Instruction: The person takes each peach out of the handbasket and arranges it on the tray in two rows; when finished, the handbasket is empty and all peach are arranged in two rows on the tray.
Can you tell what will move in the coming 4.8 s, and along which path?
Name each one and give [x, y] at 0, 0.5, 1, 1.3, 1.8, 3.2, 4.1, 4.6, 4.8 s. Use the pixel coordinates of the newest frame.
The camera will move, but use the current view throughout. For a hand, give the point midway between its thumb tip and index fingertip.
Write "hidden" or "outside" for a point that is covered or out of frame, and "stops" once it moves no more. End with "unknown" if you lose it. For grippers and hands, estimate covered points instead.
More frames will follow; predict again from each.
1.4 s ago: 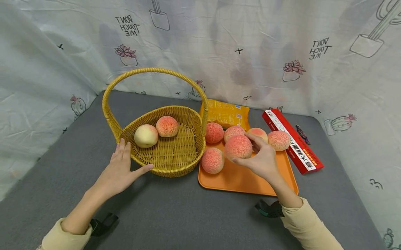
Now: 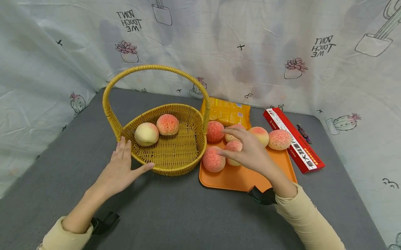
reddish pink peach: [168, 125] [168, 125] [168, 125] [169, 125] [160, 119] [260, 144] [259, 161] stops
right hand: [217, 144] [157, 123] [165, 118] [165, 122] [159, 120] [260, 145] [258, 162] [247, 144] [214, 139]

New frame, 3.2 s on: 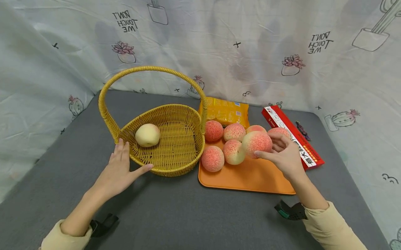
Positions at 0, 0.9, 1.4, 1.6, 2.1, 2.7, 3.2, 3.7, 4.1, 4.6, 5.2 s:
reddish pink peach: [257, 144] [257, 161] stops
pale yellow peach with pink blush: [148, 135] [148, 135] [148, 135] [148, 135] [148, 135] [145, 137] [149, 129] [160, 123] [185, 128] [210, 132] [239, 134]
right hand: [258, 144] [257, 161] [245, 143] [212, 139] [151, 125] [145, 130] [148, 127] [166, 121] [192, 125] [216, 131] [244, 135]

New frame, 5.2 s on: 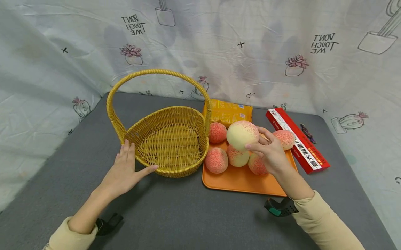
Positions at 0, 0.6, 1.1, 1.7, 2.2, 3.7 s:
pale yellow peach with pink blush: [242, 135] [256, 141] [263, 141] [264, 141] [266, 141] hidden
right hand: [248, 137] [261, 141] [266, 139] [267, 140] [269, 141] unknown

